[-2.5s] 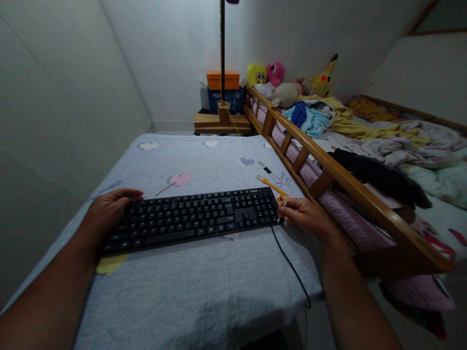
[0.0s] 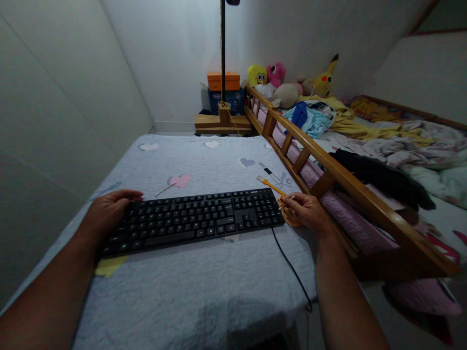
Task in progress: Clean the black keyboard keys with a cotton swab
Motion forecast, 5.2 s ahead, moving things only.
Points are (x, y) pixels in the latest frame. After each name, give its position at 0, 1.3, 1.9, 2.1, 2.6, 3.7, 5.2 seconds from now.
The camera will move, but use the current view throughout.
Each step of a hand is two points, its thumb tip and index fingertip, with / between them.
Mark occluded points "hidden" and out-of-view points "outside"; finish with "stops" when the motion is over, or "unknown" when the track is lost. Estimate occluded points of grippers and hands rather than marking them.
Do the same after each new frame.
cotton swab with wooden stick: (284, 203) (278, 201) (274, 196) (274, 195) (273, 193) (280, 195) (275, 191)
right hand: (283, 200)/(281, 204) (276, 197)/(276, 203) (276, 193)/(274, 198) (276, 193)/(273, 196) (276, 192)/(271, 193) (281, 191)/(277, 196) (275, 190)/(270, 193)

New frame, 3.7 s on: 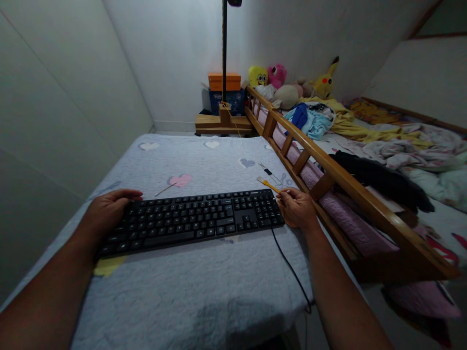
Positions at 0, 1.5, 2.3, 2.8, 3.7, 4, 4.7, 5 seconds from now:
cotton swab with wooden stick: (280, 196) (275, 192) (273, 190) (274, 189) (274, 190) (270, 190) (268, 194) (269, 194)
right hand: (281, 192)/(277, 197) (276, 192)/(271, 194) (273, 187)/(270, 192) (275, 185)/(273, 191) (275, 185)/(272, 192) (271, 187)/(268, 193) (269, 190)/(266, 197) (270, 191)/(267, 198)

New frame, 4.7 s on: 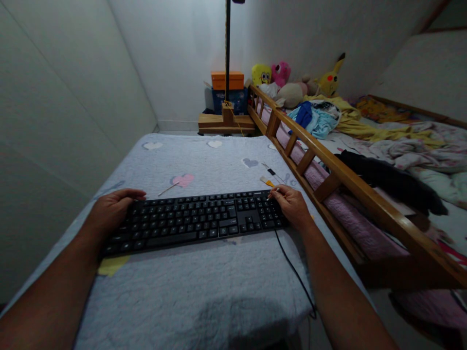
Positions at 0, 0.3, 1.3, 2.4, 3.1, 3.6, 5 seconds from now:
right hand: (272, 191)/(270, 198) (273, 192)/(270, 199) (276, 193)/(273, 198) (274, 196)/(271, 202) (275, 195)/(271, 201) (277, 200)/(273, 206) unknown

